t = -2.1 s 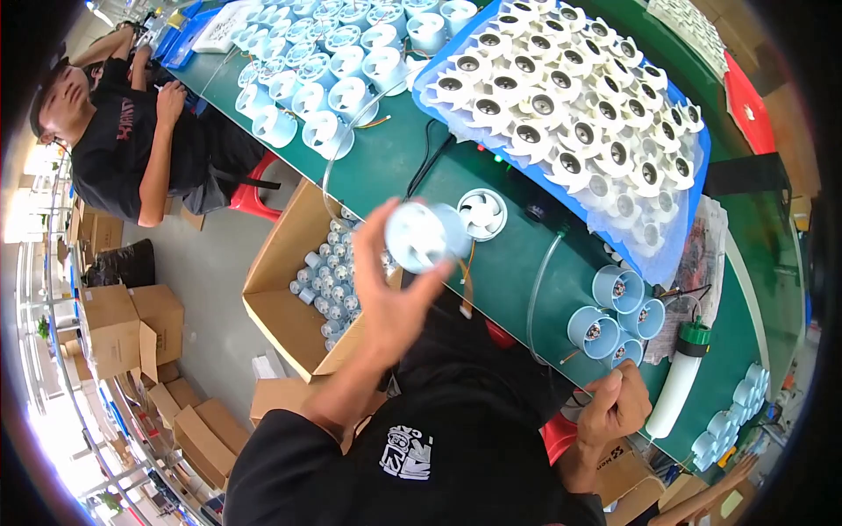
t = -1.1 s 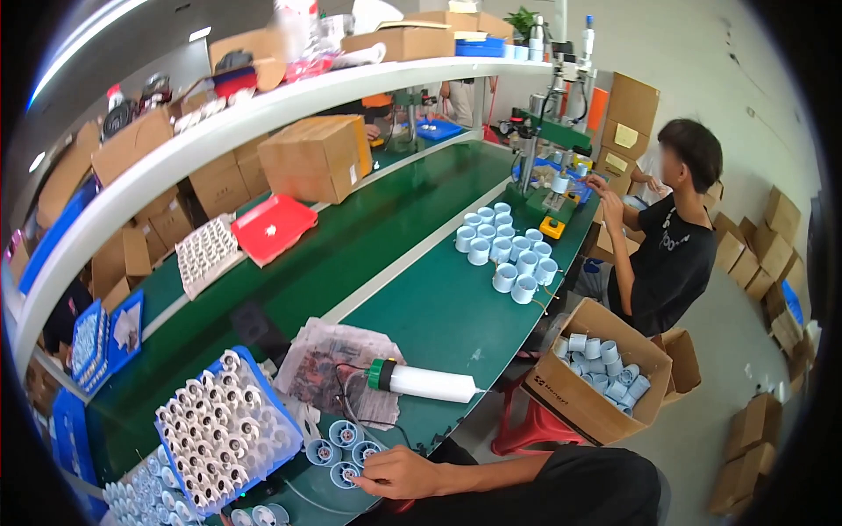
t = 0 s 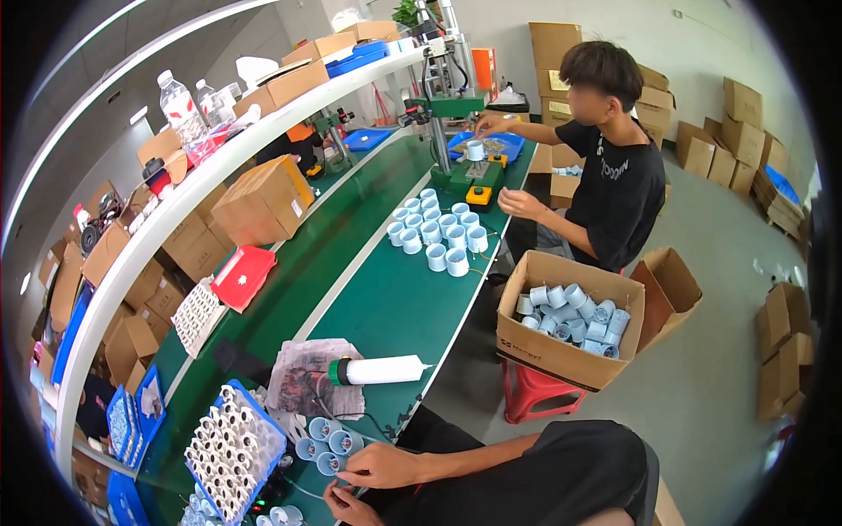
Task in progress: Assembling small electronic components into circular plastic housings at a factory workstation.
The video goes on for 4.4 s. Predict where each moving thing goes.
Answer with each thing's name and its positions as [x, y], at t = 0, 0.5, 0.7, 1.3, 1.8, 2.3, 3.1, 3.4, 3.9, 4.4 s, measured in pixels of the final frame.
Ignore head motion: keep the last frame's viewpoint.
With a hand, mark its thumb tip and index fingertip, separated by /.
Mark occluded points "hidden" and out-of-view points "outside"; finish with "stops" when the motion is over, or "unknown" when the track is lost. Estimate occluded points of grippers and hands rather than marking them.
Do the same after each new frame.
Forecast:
light blue round housing: [330, 463] [330, 463] [330, 463] [330, 463] [330, 463] [330, 463] [330, 463] [336, 466] [336, 476] [332, 483]
left hand: [337, 488]/[337, 485] [342, 499]/[342, 496] [332, 505]/[333, 501] [331, 501]/[336, 503] [329, 497]/[328, 498] [323, 493]/[322, 497] [347, 491]/[326, 487] [366, 470]/[333, 468] [361, 484]/[326, 479] [354, 480]/[320, 482]
right hand: [342, 479]/[362, 476] [405, 448]/[419, 450] [547, 414]/[548, 411] [599, 440]/[601, 438] [618, 455]/[621, 453] [624, 438]/[629, 438] [591, 444]/[596, 438] [522, 425]/[530, 421] [277, 457]/[264, 455] [259, 460]/[257, 453]

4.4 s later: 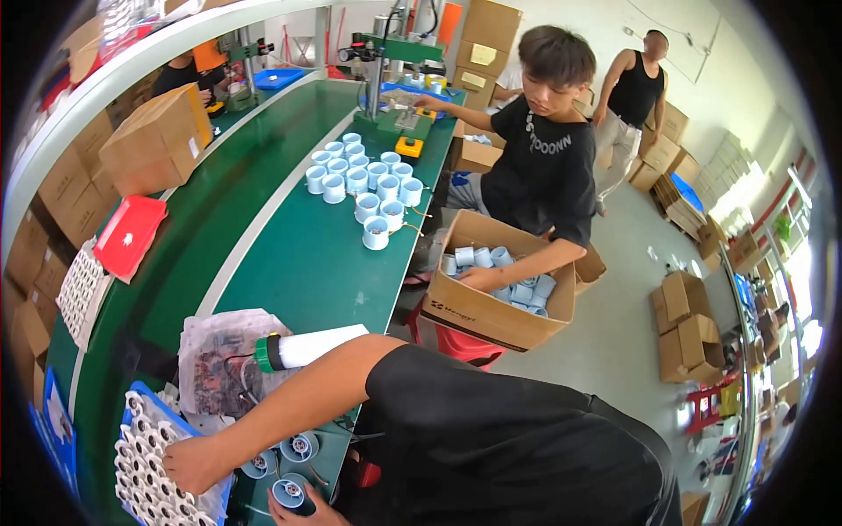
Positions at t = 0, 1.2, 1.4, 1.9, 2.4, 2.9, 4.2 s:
light blue round housing: [291, 494] [302, 494] [298, 492] [302, 489] [295, 483] [298, 507] outside
white plastic fan impeller: hidden [297, 500] [309, 510] [298, 495] [278, 492] [296, 510] outside
left hand: [309, 482]/[273, 495] [328, 484]/[288, 485] [322, 481]/[282, 485] [328, 484]/[286, 482] [321, 479]/[279, 477] [323, 491]/[278, 500] [299, 490]/[262, 494]
right hand: [194, 483]/[189, 474] [310, 480]/[311, 478] [341, 496]/[331, 503] [319, 480]/[318, 479] [311, 483]/[293, 483] [313, 476]/[340, 473] [318, 450]/[329, 446]

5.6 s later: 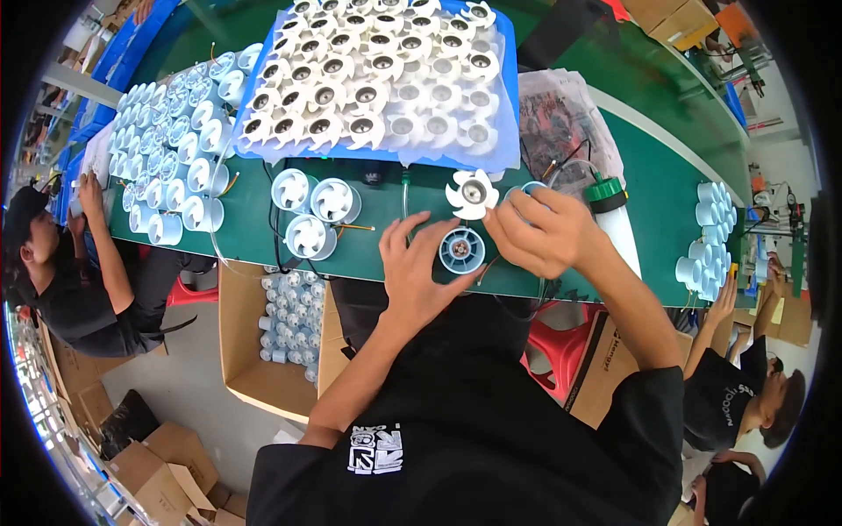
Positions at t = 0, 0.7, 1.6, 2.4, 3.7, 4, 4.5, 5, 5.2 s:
white plastic fan impeller: [472, 193] [454, 251] [454, 249] [455, 246] [458, 249] [470, 266] [520, 307] [515, 306] [528, 302]
left hand: [473, 267]/[454, 227] [459, 266]/[450, 222] [456, 268]/[451, 223] [461, 264]/[452, 221] [459, 268]/[456, 222] [455, 266]/[447, 216] [458, 265]/[438, 213] [517, 349]/[509, 269] [534, 333]/[529, 261]
right hand: [505, 225]/[493, 215] [477, 251]/[483, 244] [465, 262]/[466, 249] [469, 257]/[465, 242] [468, 265]/[480, 248] [481, 250]/[493, 245] [511, 331]/[533, 311] [514, 328]/[532, 314] [517, 317]/[537, 301]

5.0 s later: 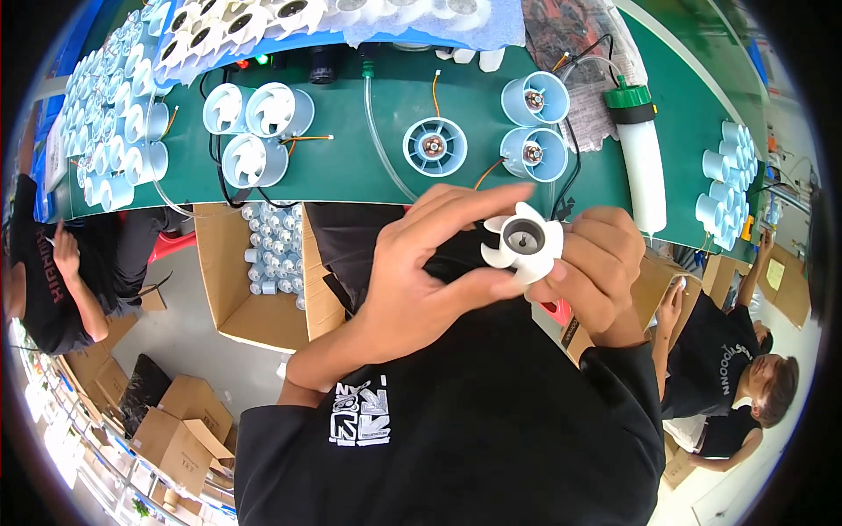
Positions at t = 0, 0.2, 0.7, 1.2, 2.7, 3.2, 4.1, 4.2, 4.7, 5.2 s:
light blue round housing: [534, 154] [534, 154] [534, 154] [534, 154] [536, 153] [534, 152] [536, 156] [542, 164] [542, 191] [190, 204]
white plastic fan impeller: [525, 242] [543, 237] [564, 230] [556, 217] [537, 153] [533, 152] [534, 156] [540, 164] [545, 188] [190, 205]
left hand: [524, 303]/[518, 188] [549, 282]/[550, 180] [547, 272]/[549, 176] [541, 255]/[533, 169] [522, 187]/[513, 128] [527, 183]/[517, 127] [527, 188]/[518, 131] [528, 195]/[525, 138] [536, 223]/[530, 155] [227, 204]/[173, 204]
right hand: [522, 270]/[548, 256] [525, 252]/[555, 236] [532, 256]/[568, 229] [530, 247]/[572, 225] [533, 184]/[554, 139] [553, 148]/[562, 145] [571, 142]/[579, 165] [612, 144]/[599, 176] [623, 186]/[602, 215] [600, 174]/[572, 212]

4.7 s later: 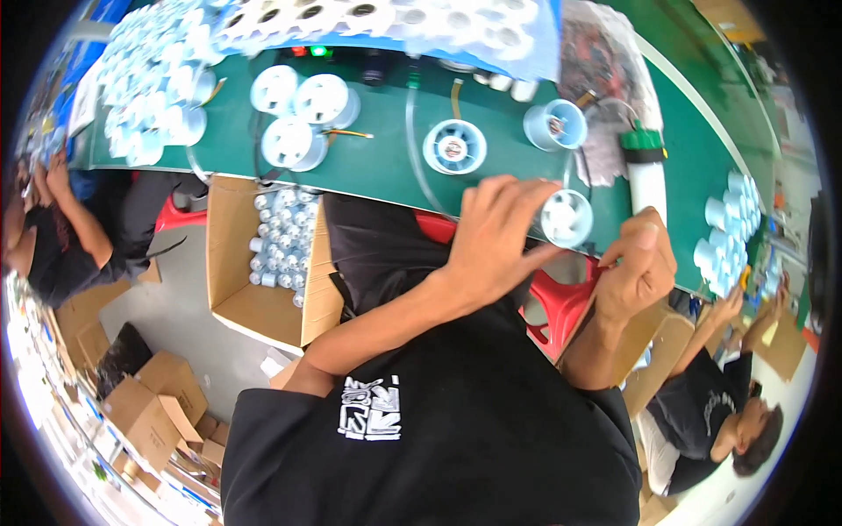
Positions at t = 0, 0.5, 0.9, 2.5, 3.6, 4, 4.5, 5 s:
light blue round housing: [454, 147] [454, 147] [454, 147] [454, 147] [469, 152] [471, 161] [479, 172] [480, 169]
light blue round housing: [564, 217] [243, 161] [232, 110] hidden hidden hidden hidden hidden
white plastic fan impeller: [566, 217] [235, 164] [225, 111] hidden hidden hidden hidden hidden
white plastic fan impeller: hidden hidden hidden hidden hidden [509, 77] [479, 169] [478, 166]
left hand: [551, 249]/[558, 185] [272, 173]/[217, 160] [255, 120]/[207, 115] [279, 241]/[289, 213] [488, 186]/[451, 127] [484, 188]/[465, 136] stops
right hand: [635, 223]/[613, 248] [616, 212]/[586, 243] [603, 209]/[574, 242] [492, 203]/[494, 194] outside [551, 125]/[547, 106] [502, 174]/[509, 173] [499, 164]/[510, 166]

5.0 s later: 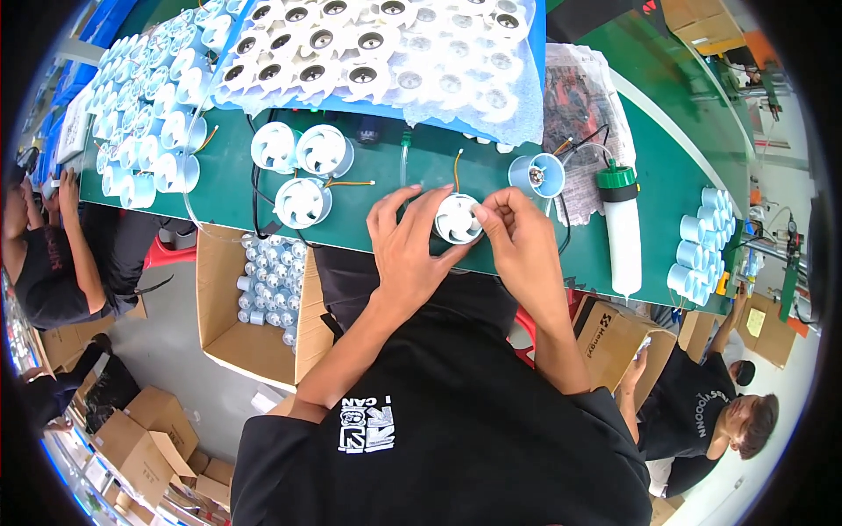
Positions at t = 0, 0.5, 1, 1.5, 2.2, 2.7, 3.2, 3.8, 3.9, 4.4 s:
light blue round housing: [458, 218] [461, 218] [448, 183] [424, 182] stops
light blue round housing: [535, 175] [535, 175] [543, 181] [502, 203] [472, 197] [487, 210] [501, 223] [512, 235] [513, 238] [519, 234]
white plastic fan impeller: [458, 220] [458, 220] [448, 185] [425, 181] stops
white plastic fan impeller: hidden hidden hidden hidden hidden hidden [579, 272] [535, 247] [520, 240] [524, 234]
left hand: [460, 238]/[447, 192] [465, 236]/[452, 188] [463, 206]/[434, 157] [508, 263]/[498, 212] [484, 212]/[463, 163] [487, 215]/[473, 169] [504, 244]/[498, 198] [503, 259]/[511, 208] [502, 259]/[511, 208] [509, 257]/[518, 208]
right hand: [476, 213]/[486, 213] [472, 224]/[482, 225] [557, 189]/[583, 156] [530, 233]/[547, 166] [415, 36]/[422, 33] [474, 207]/[478, 202] [579, 294]/[588, 296] [561, 250]/[556, 252] [545, 240]/[538, 244] [536, 234]/[543, 244]

